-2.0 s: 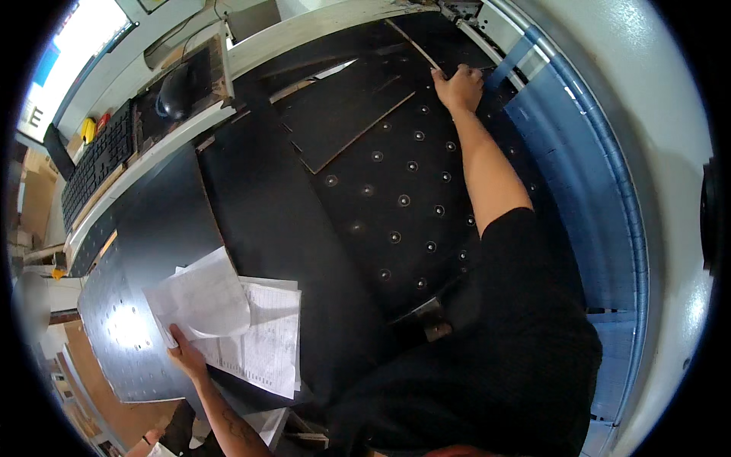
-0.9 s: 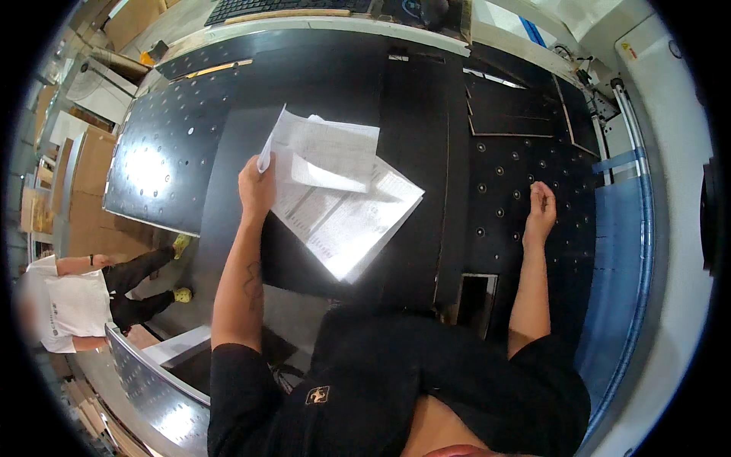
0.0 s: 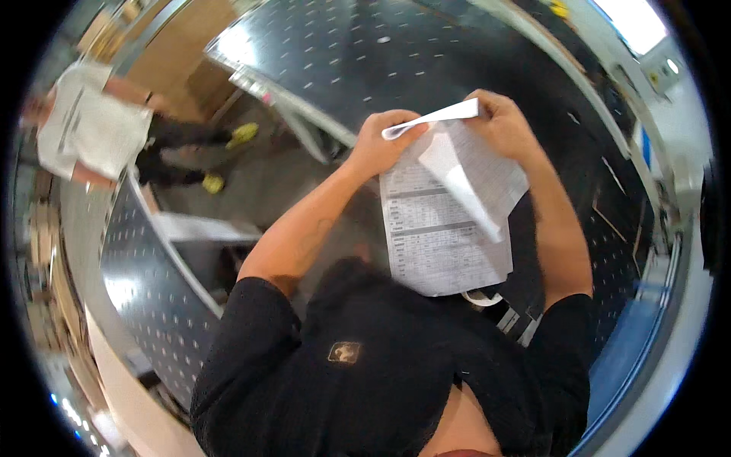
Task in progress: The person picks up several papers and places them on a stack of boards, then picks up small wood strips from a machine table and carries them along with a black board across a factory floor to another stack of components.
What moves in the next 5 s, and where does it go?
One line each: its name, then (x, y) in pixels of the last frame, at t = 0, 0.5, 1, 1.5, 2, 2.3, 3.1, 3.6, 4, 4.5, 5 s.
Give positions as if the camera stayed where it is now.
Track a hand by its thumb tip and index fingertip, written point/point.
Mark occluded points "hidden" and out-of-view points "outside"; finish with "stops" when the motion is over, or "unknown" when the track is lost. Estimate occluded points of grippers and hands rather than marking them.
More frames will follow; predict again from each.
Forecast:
printed paper sheet: (440, 234) (265, 171) (192, 121) (186, 65) (241, 12) outside (404, 28) (394, 66) (405, 48) (390, 51) (380, 53)
printed paper sheet: (480, 166) (318, 76) (309, 36) (334, 18) (337, 33) (330, 34) hidden hidden hidden (233, 27) (232, 15)
wooden drawer with yellow handle: hidden hidden hidden hidden hidden hidden hidden hidden (389, 28) (391, 9) (391, 9)
left hand: (426, 130)/(419, 122) (240, 143)/(243, 140) (186, 102)/(187, 103) (193, 52)/(194, 52) outside outside (394, 18)/(396, 19) (377, 60)/(379, 64) (394, 45)/(397, 46) (378, 38)/(383, 39) (380, 42)/(384, 40)
right hand: (463, 120)/(463, 110) (303, 45)/(301, 44) (306, 11)/(316, 12) outside (328, 6)/(346, 9) (328, 7)/(344, 13) (252, 31)/(241, 47) (230, 21)/(213, 34) (230, 20)/(215, 30) (240, 23)/(229, 33) (244, 22)/(236, 31)

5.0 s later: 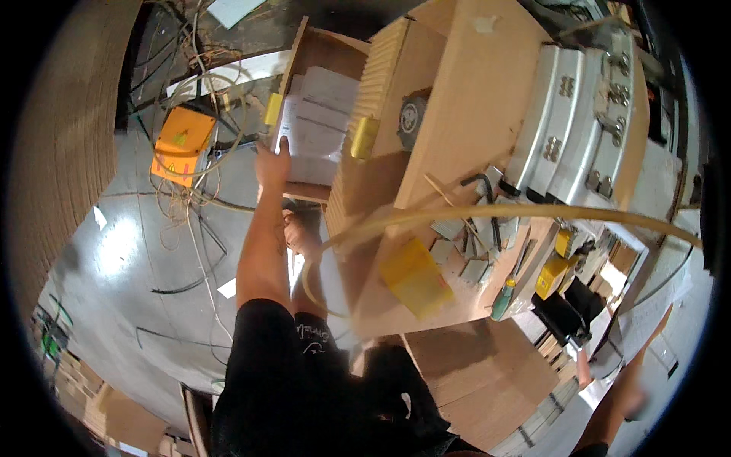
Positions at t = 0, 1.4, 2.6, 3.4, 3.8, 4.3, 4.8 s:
printed paper sheet: (645, 326) outside outside outside outside hidden hidden
wide black laminated board: (391, 425) (391, 425) (487, 431) (473, 434) (476, 450) (499, 442) hidden
left hand: (285, 141)/(257, 143) (507, 446)/(516, 431) (532, 446)/(531, 438) (493, 436)/(502, 416) (470, 451)/(487, 430) (533, 396)/(540, 377) (622, 318)/(631, 300)
right hand: (653, 301)/(657, 293) outside outside outside outside (512, 434)/(518, 429) (568, 379)/(573, 373)

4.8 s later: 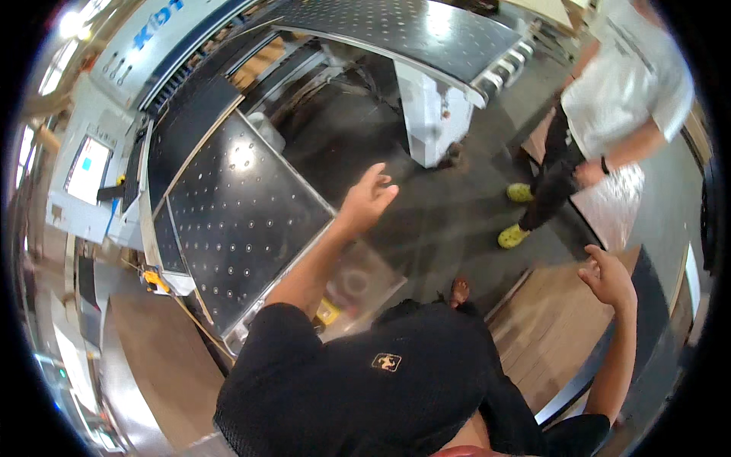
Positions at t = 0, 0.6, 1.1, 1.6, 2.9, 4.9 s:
long black board: hidden (201, 126) (201, 126) (201, 126) (226, 99) (209, 103)
long black board: hidden hidden (194, 104) (194, 104) (199, 117) (194, 126)
left hand: (393, 192)/(380, 168) (281, 144)/(275, 146) (247, 109)/(243, 127) (242, 122)/(238, 138) (269, 86)/(275, 99) (250, 88)/(260, 103)
right hand: (583, 276)/(590, 250) (365, 84)/(356, 81) (266, 64)/(260, 64) (213, 81)/(209, 80) (221, 93)/(206, 99) (174, 135)/(167, 139)

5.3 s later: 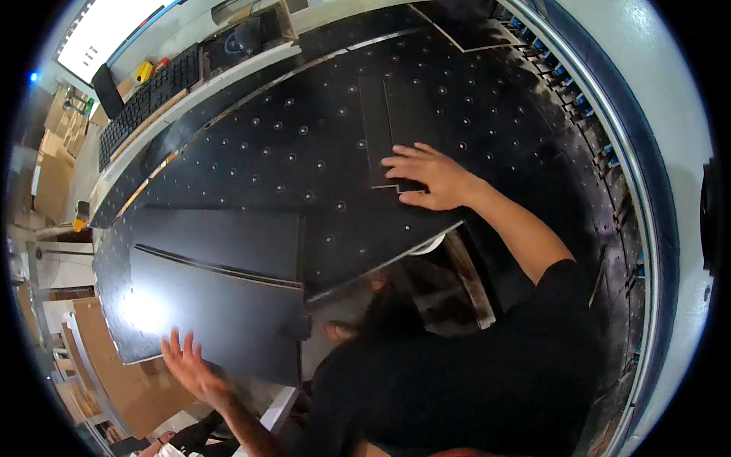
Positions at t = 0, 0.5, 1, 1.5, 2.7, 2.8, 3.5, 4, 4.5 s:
small black wood strip: (375, 131) (386, 130) (361, 139) (349, 134) (316, 160) (308, 152) (330, 147) (340, 153) (334, 169)
small black wood strip: (402, 128) (422, 144) (389, 149) (446, 133) (330, 169) (320, 169) (336, 155) (343, 163) (345, 182)
small black wood strip: (428, 128) (485, 139) (504, 156) (504, 156) (345, 186) (334, 183) (352, 154) (351, 175) (356, 191)
small black rectangular panel: (463, 25) (463, 25) (463, 25) (463, 25) (463, 25) (463, 25) (465, 67) (455, 145) (503, 129)
left hand: (189, 354)/(168, 334) (408, 152)/(373, 127) (369, 162)/(331, 138) (349, 143)/(341, 140) (349, 186)/(335, 159) (347, 189)/(326, 155) (354, 200)/(321, 158) (352, 201)/(317, 163) (340, 196)/(313, 170)
right hand: (403, 192)/(388, 165) (483, 153)/(493, 132) (386, 192)/(411, 142) (456, 163)/(468, 145) (376, 140)/(367, 131) (409, 80)/(414, 67) (460, 123)/(455, 102) (481, 180)/(497, 133) (514, 158)/(525, 151)

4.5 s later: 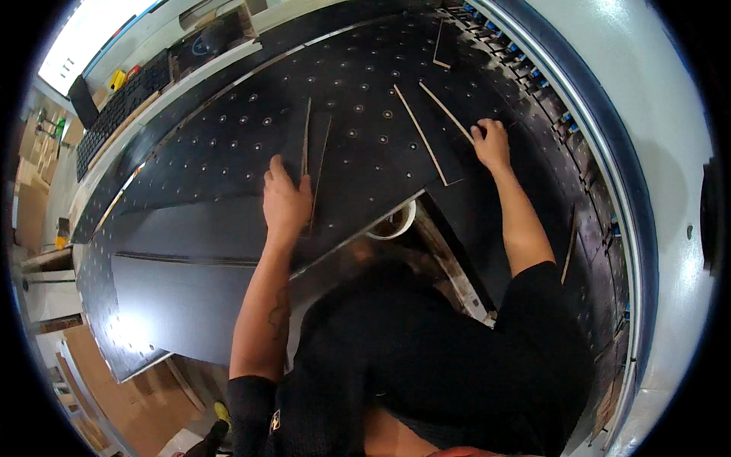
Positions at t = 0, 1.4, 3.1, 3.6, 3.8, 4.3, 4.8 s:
small black wood strip: (297, 154) (183, 327) (189, 335) hidden hidden hidden hidden
small black wood strip: (308, 166) (187, 325) (194, 339) hidden hidden hidden hidden
small black wood strip: (319, 171) (189, 328) (198, 343) hidden hidden hidden hidden
small black rectangular panel: (457, 105) (167, 282) (184, 276) (184, 276) (184, 276) (184, 276) hidden
long thin offcut strip: (569, 246) (569, 246) (569, 246) (569, 246) (569, 246) (576, 289) (544, 368)
left hand: (305, 179)/(277, 156) (200, 328)/(175, 339) (216, 413)/(203, 414) (191, 409)/(190, 401) (168, 387)/(166, 380) (144, 318)/(142, 311) (166, 295)/(159, 289)
right hand: (469, 130)/(480, 123) (192, 297)/(173, 277) unknown

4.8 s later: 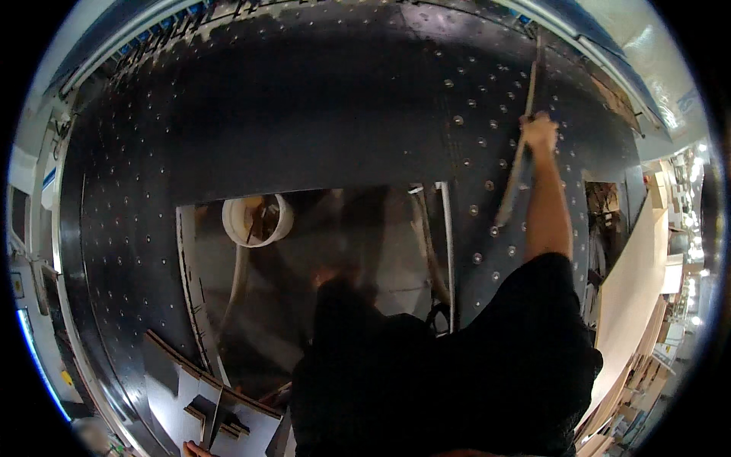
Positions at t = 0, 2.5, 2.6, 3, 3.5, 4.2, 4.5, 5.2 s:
long black board: (246, 432) (246, 432) (246, 432) (246, 432) (246, 432) (246, 432) (243, 416) (264, 445)
long black board: (177, 400) (177, 400) (177, 400) (177, 400) (177, 400) (177, 400) (178, 398) (201, 438)
small black wood strip: (224, 443) (224, 443) (224, 443) (224, 443) (224, 443) (224, 443) (225, 419) (247, 449)
small black wood strip: (228, 441) (228, 441) (228, 441) (228, 441) (228, 441) (228, 441) (229, 418) (254, 448)
small black wood strip: (233, 440) (233, 440) (233, 440) (233, 440) (233, 440) (233, 440) (235, 417) (261, 448)
small black rectangular panel: (187, 421) (187, 421) (187, 421) (187, 421) (187, 421) (187, 421) (181, 407) (211, 445)
left hand: (189, 442)/(189, 443) outside outside outside outside outside (188, 454)/outside outside

